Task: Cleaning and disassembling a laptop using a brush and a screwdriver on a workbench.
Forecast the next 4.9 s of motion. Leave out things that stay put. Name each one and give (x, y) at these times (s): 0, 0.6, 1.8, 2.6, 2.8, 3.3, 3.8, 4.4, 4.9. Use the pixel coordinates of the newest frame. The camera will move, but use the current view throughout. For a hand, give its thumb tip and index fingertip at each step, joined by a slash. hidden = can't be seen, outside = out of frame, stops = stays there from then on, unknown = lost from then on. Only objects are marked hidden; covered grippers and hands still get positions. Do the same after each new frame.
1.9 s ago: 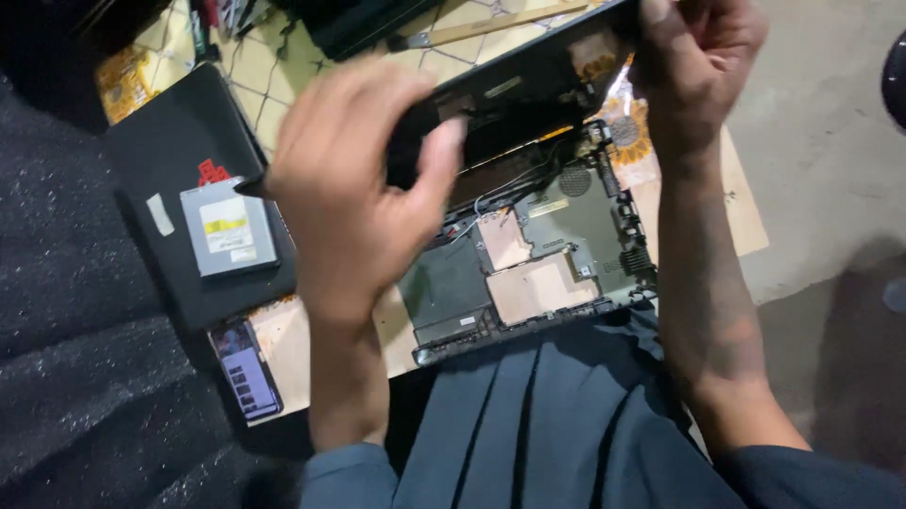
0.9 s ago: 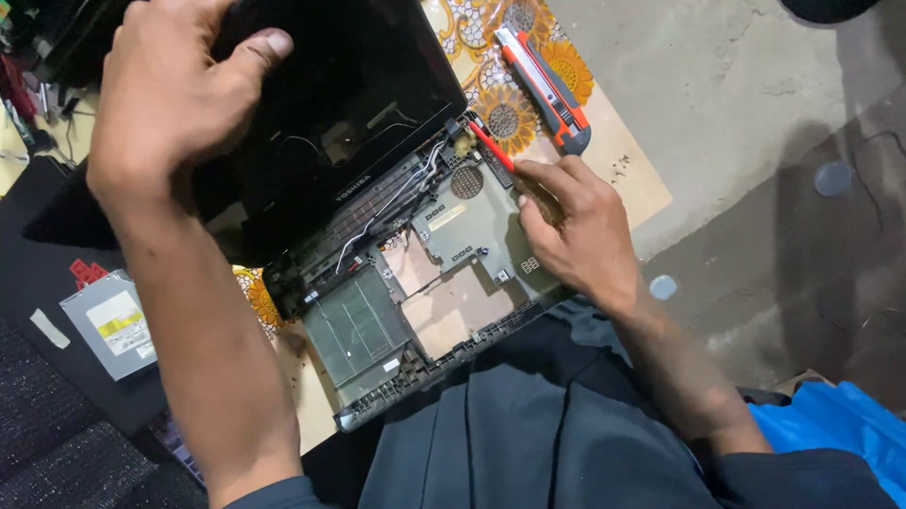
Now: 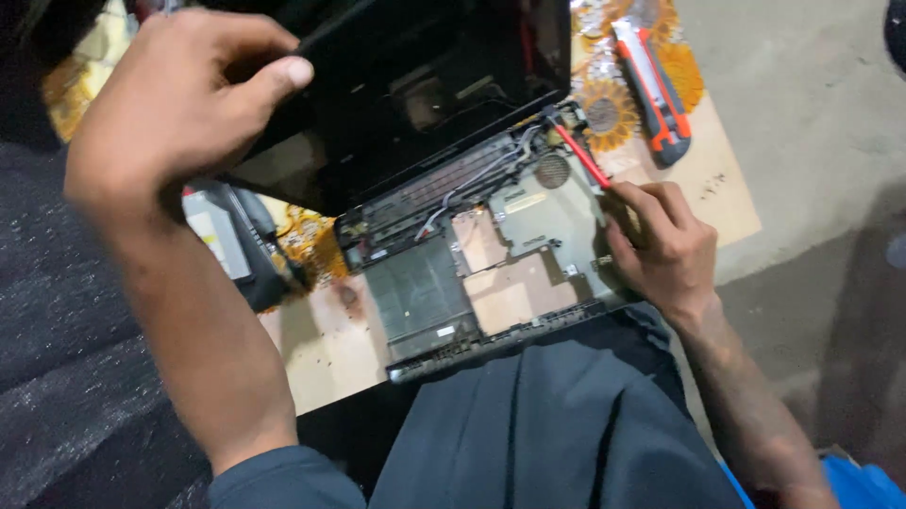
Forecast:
partly disassembled black Toshiba laptop: (456, 184) (435, 194) (423, 207) (427, 203) stops
red screwdriver with worn handle: (606, 185) (606, 188) (293, 321) (265, 338) (267, 336) (263, 338) (265, 330) (265, 332) (243, 348)
left hand: (298, 68)/(295, 66) (187, 176)/(180, 148) (193, 234)/(184, 203) (192, 241)/(186, 208) (189, 239)/(188, 209) (188, 244)/(188, 215) (174, 250)/(188, 212) (183, 240)/(192, 209) (182, 242)/(194, 210)
right hand: (613, 214)/(616, 183) (611, 216)/(618, 188) (314, 340)/(299, 327) (277, 363)/(261, 349) (276, 361)/(259, 344) (270, 374)/(272, 346) (250, 367)/(258, 354) (281, 330)/(249, 339) (206, 382)/(245, 338)

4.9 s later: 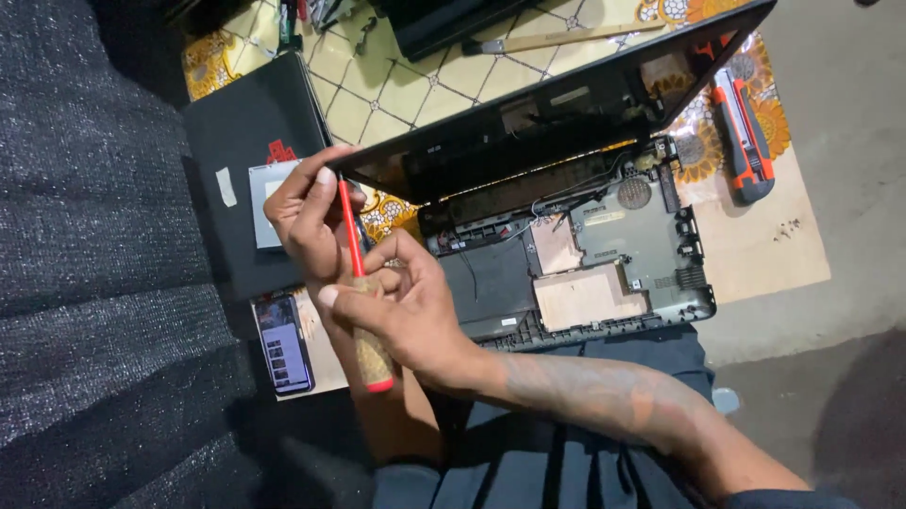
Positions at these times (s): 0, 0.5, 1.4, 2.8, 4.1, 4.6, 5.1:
left hand: (332, 174)/(343, 151) (349, 187)/(341, 142) (344, 184)/(337, 137) (345, 179)/(338, 135) stops
right hand: (328, 295)/(359, 269) (326, 296)/(354, 259) (354, 319)/(377, 294) (363, 339)/(337, 320) (372, 329)/(352, 336) (351, 344)/(334, 329) (357, 353)/(334, 326)

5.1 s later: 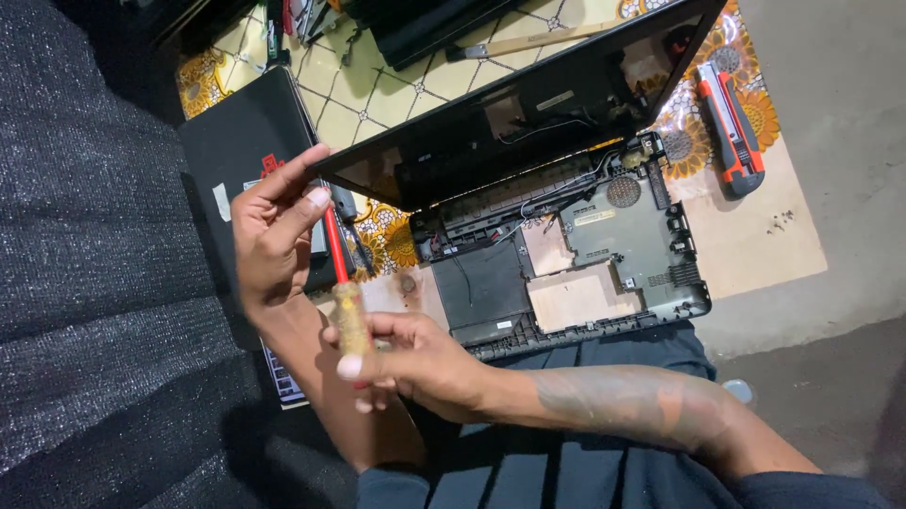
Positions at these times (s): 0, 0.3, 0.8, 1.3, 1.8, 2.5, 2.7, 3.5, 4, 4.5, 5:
red screwdriver with worn handle: (343, 283) (343, 285) (349, 283) (350, 286) (360, 282) (362, 283) (363, 280) (371, 279) (530, 94) outside outside
left hand: (325, 193)/(322, 148) (319, 196)/(323, 149) (311, 182)/(323, 151) (312, 181)/(326, 154) (312, 181)/(324, 154) (309, 182)/(321, 155) (310, 180)/(321, 152) (314, 186)/(322, 154) (321, 187)/(316, 152) (324, 186)/(302, 180) (315, 184)/(317, 177)
right hand: (343, 370)/(324, 342) (339, 372)/(362, 339) (345, 368)/(366, 334) (366, 344)/(330, 350) (381, 335)/(340, 335) (353, 341)/(369, 326) (362, 331)/(365, 314) (360, 344)/(388, 315) (510, 156)/(502, 145) (611, 14)/(637, 34) (604, 17)/(633, 37)

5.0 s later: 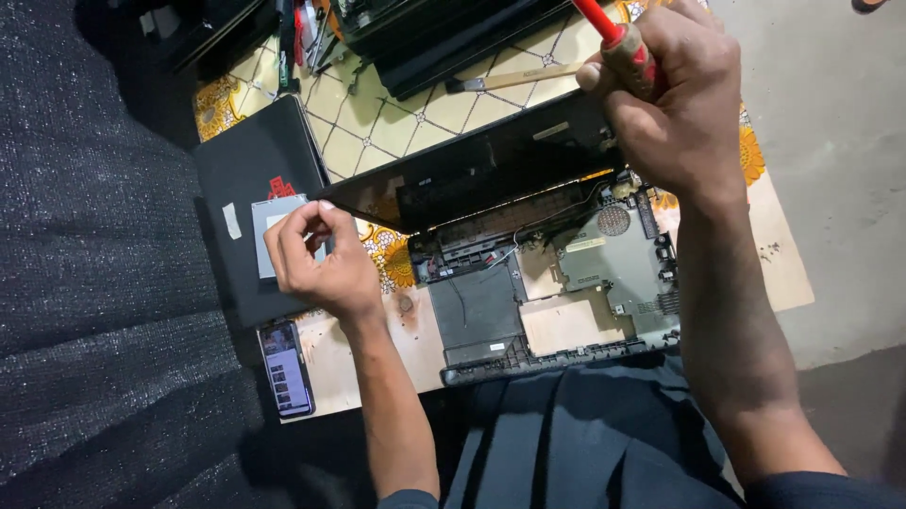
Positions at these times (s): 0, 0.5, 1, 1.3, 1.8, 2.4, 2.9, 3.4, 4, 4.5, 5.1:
red screwdriver with worn handle: (610, 31) (610, 39) (625, 48) (634, 60) (642, 67) (666, 49) (816, 58) (835, 58) (854, 54) (892, 21) (897, 19)
left hand: (319, 210)/(320, 205) (321, 217)/(328, 223) (384, 319)/(374, 311) (412, 354)/(409, 347) (415, 354)/(414, 346) (336, 268)/(315, 251) (332, 221)/(325, 202) (334, 228)/(326, 218) (339, 241)/(331, 238) (348, 237)/(333, 230) (402, 190)/(371, 171)
right hand: (587, 65)/(614, 83) (596, 70)/(632, 93) (603, 73)/(649, 106) (600, 78)/(662, 116) (606, 81)/(631, 106) (616, 71)/(630, 83) (699, 106)/(711, 48) (711, 107)/(714, 69) (731, 119)/(727, 89) (709, 105)/(761, 82) (708, 107)/(790, 56)

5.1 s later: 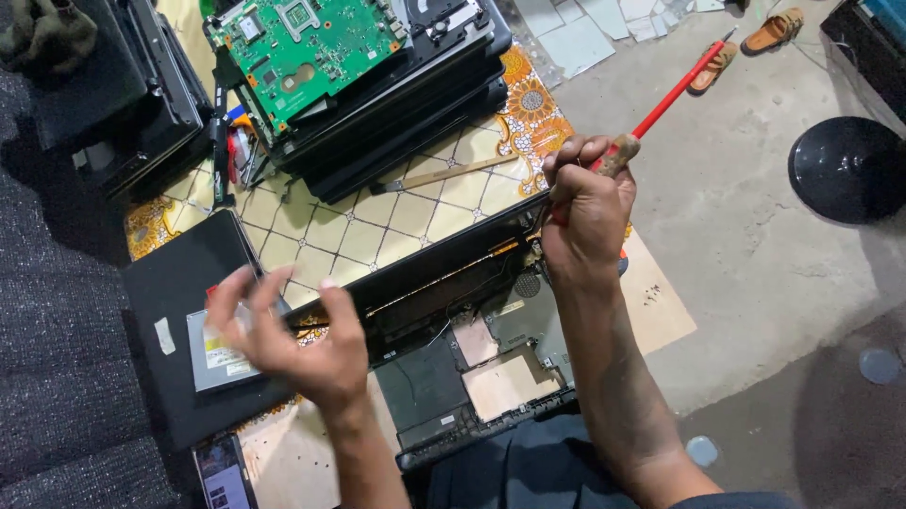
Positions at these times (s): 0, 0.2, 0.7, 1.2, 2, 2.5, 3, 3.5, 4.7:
red screwdriver with worn handle: (641, 129) (642, 130) (643, 129) (642, 129) (644, 124) (638, 117) (636, 112) (637, 113) (454, 161)
left hand: (321, 282)/(289, 270) (427, 251)/(451, 230) (433, 244)/(461, 233) (429, 243)/(459, 232) (417, 254)/(463, 230) (483, 249)/(487, 209) (502, 249)/(496, 208) (513, 245)/(491, 205) (474, 212)/(482, 204)
right hand: (550, 191)/(590, 154) (551, 192)/(591, 153) (551, 193)/(596, 157) (551, 192)/(594, 158) (555, 192)/(596, 153) (550, 182)/(583, 151) (545, 176)/(584, 143) (547, 177)/(585, 150) (502, 199)/(479, 186)

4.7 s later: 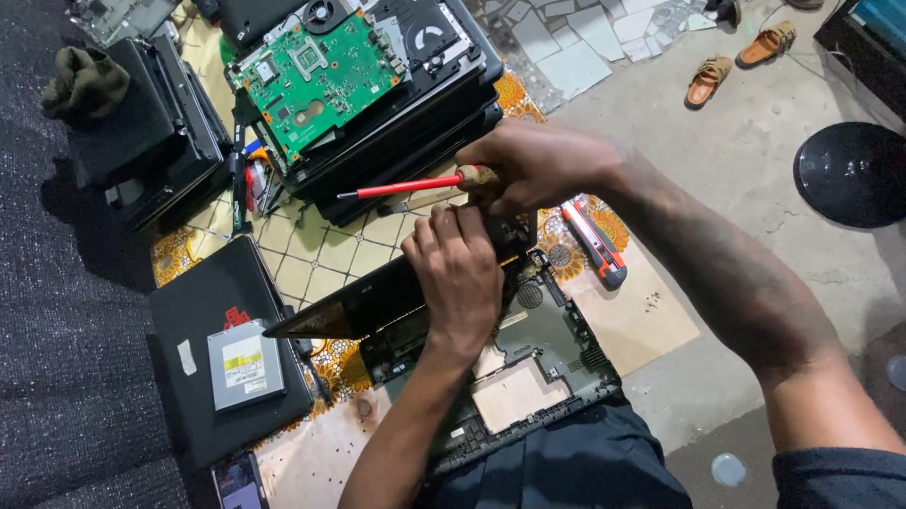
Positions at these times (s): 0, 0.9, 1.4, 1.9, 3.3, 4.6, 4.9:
partly disassembled black Toshiba laptop: (450, 308) (443, 305) (432, 309) (426, 312) stops
red screwdriver with worn handle: (446, 181) (438, 182) (408, 206) (415, 198) (416, 196) (222, 315) (230, 316)
left hand: (466, 227)/(473, 219) (442, 234)/(446, 238) (424, 237)/(439, 234) (428, 232)/(431, 229) (316, 313)/(292, 307) (264, 325)/(278, 320) (281, 333)/(287, 331)
right hand: (492, 214)/(470, 203) (478, 216)/(462, 210) (457, 232)/(451, 224) (455, 225)/(452, 211) (452, 221)/(442, 217) (285, 322)/(273, 307) (290, 324)/(280, 309)

